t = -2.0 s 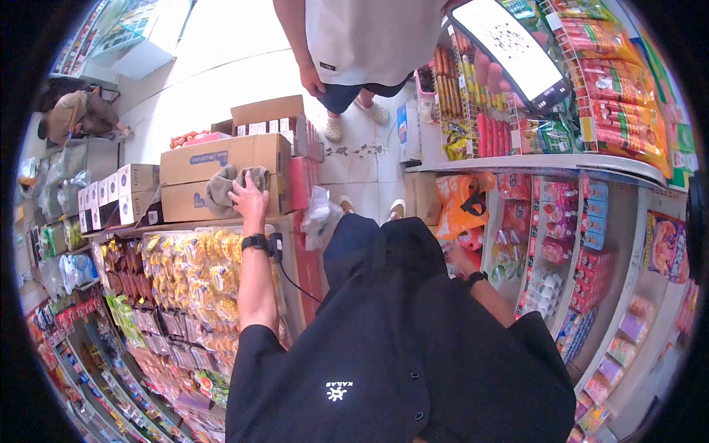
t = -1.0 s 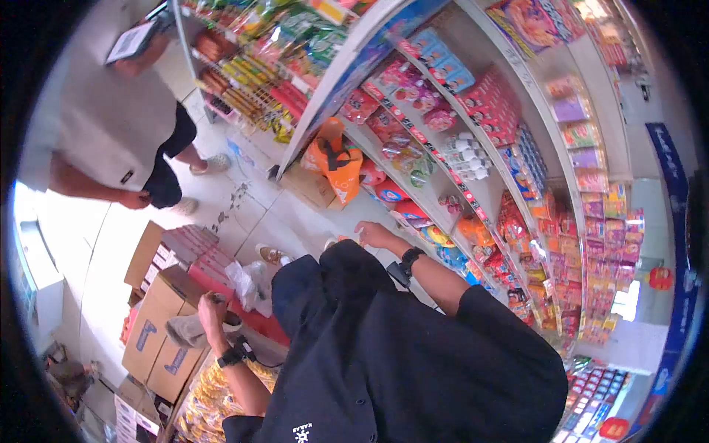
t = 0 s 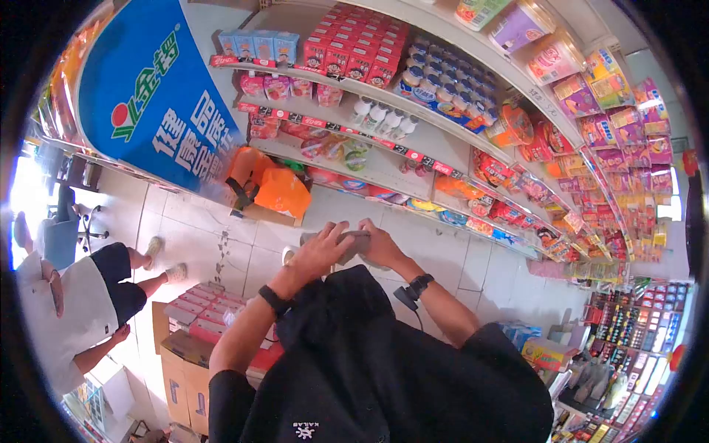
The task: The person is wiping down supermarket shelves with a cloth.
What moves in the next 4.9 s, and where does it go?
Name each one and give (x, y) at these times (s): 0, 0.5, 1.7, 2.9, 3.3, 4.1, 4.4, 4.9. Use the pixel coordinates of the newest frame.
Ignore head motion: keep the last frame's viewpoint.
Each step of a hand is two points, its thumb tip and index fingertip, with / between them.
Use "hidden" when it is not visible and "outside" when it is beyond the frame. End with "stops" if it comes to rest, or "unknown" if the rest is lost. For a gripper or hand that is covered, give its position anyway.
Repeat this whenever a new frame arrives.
grey-brown cloth: (348, 243) (290, 136) (246, 76) (312, 91) (333, 97) (398, 118) (434, 131) (457, 145)
left hand: (336, 252)/(358, 237) (270, 133)/(280, 116) (242, 77)/(235, 65) (307, 96)/(307, 81) (334, 102)/(335, 87) (389, 124)/(396, 105) (424, 135)/(433, 119) (450, 150)/(459, 135)
right hand: (358, 243)/(360, 225) (313, 150)/(297, 134) (252, 87)/(246, 73) (325, 106)/(322, 94) (354, 113)/(351, 98) (409, 135)/(406, 118) (443, 148)/(440, 129) (465, 163)/(463, 145)

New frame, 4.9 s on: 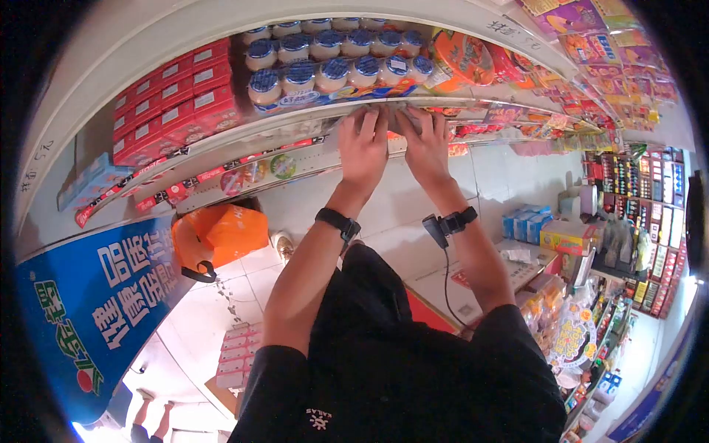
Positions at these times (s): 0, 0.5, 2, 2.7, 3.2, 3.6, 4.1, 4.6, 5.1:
grey-brown cloth: (388, 116) (429, 118) (497, 221) (505, 116) (522, 122) (514, 116) (523, 133) (530, 143) (498, 117)
purple advertising card: hidden hidden (507, 117) (517, 116) (495, 115) (487, 114) (505, 117) (509, 119) (527, 102)
left hand: (381, 130)/(384, 105) (419, 127)/(427, 104) (500, 196)/(503, 196) (473, 124)/(474, 115) (487, 117)/(479, 114) (483, 116)/(477, 115) (487, 115)/(481, 114) (490, 116)/(481, 114) (510, 101)/(501, 83)
right hand: (409, 133)/(397, 111) (446, 130)/(436, 110) (509, 214)/(512, 202) (495, 132)/(501, 110) (512, 128)/(523, 114) (507, 128)/(516, 111) (522, 131)/(535, 126) (528, 141)/(539, 132) (488, 133)/(499, 113)

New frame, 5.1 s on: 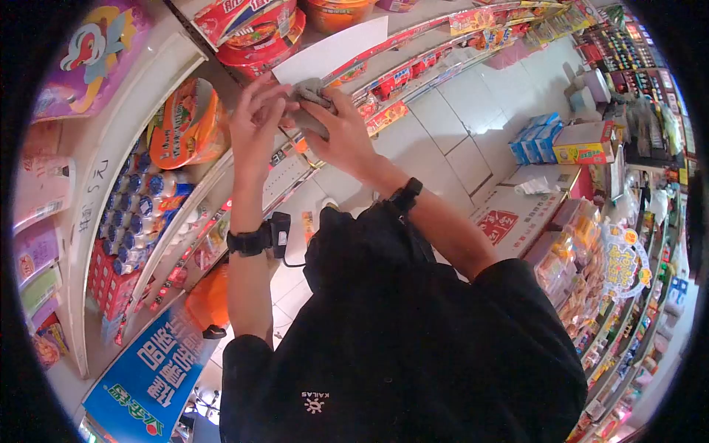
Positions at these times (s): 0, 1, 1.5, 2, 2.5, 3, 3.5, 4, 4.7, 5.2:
grey-brown cloth: (309, 104) (305, 113) (391, 60) (426, 45) (426, 46) (425, 48) (478, 67) (476, 20) stops
purple advertising card: (330, 53) (336, 58) (343, 64) (367, 60) (356, 75) (360, 67) (350, 77) stops
left hand: (279, 91)/(272, 69) (287, 76)/(282, 72) (294, 90)/(289, 84) (323, 97)/(320, 79) (337, 108)/(337, 93) (361, 89)/(369, 74) (439, 58)/(432, 45) (445, 43)/(443, 41) (456, 35)/(452, 41) (451, 36)/(451, 42)
right hand: (311, 132)/(302, 102) (303, 131)/(295, 106) (392, 63)/(390, 42) (427, 50)/(424, 29) (426, 48)/(421, 27) (425, 49)/(423, 28) (477, 71)/(474, 54) (478, 37)/(474, 15) (485, 26)/(478, 9) (482, 33)/(476, 14)

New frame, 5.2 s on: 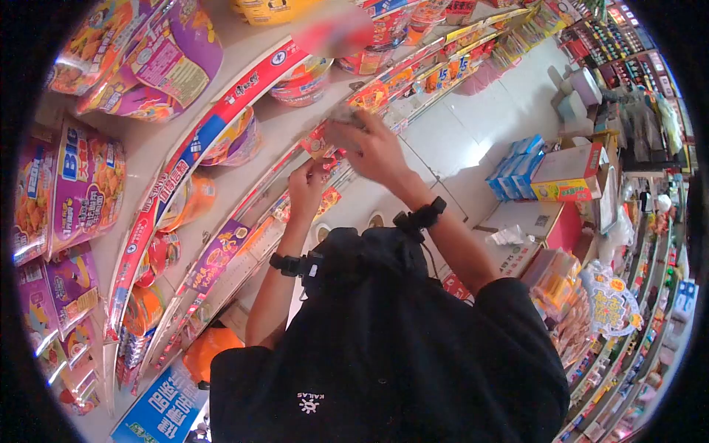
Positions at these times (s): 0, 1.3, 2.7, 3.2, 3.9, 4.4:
grey-brown cloth: (343, 125) (342, 129) (340, 135) (394, 110) (413, 81) (416, 72)
orange-red advertising card: (346, 117) (329, 106) (339, 103) (359, 113) (374, 101) (374, 101)
left hand: (319, 157)/(326, 157) (297, 128)/(291, 124) (296, 136)/(296, 129) (330, 158)/(334, 138) (356, 121)/(353, 95) (343, 118)/(345, 94)
right hand: (351, 143)/(334, 122) (345, 142)/(339, 114) (340, 149)/(332, 124) (388, 108)/(380, 87) (416, 93)/(408, 69) (419, 84)/(410, 63)

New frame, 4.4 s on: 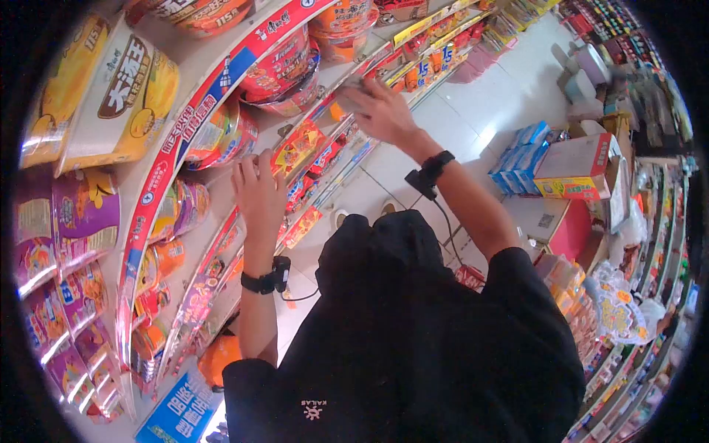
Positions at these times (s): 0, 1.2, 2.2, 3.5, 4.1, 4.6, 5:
grey-brown cloth: (352, 96) (394, 68) (417, 49) (431, 31) (473, 32) (469, 3) (474, 2)
left hand: (274, 170)/(268, 148) (299, 142)/(284, 126) (387, 78)/(393, 58) (393, 30)/(394, 26) (435, 19)/(433, 8) (456, 18)/(449, 0) (461, 22)/(457, 5)
right hand: (359, 109)/(342, 89) (392, 76)/(385, 53) (419, 65)/(417, 40) (429, 43)/(428, 23) (475, 42)/(470, 25) outside outside

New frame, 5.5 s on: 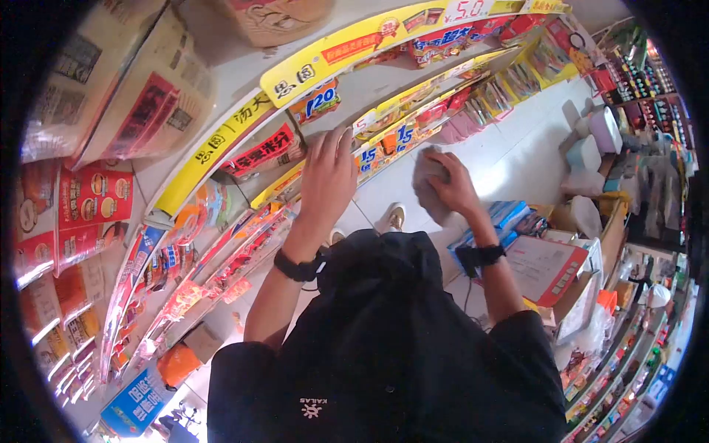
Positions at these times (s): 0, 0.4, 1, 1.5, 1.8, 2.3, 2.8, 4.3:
grey-brown cloth: (432, 186) (386, 121) (344, 163) (403, 114) (440, 97) (438, 90) (454, 83) (522, 56)
left hand: (350, 155)/(347, 131) (340, 127)/(347, 113) (341, 111)/(346, 107) (368, 121)/(372, 105) (385, 109)/(387, 98) (382, 107)/(374, 101) (377, 106)/(370, 101) (492, 68)/(489, 59)
right hand: (436, 179)/(432, 156) (380, 125)/(395, 99) (334, 183)/(333, 157) (392, 133)/(402, 105) (436, 100)/(450, 80) (431, 108)/(441, 85) (449, 101)/(457, 79) (520, 60)/(527, 52)

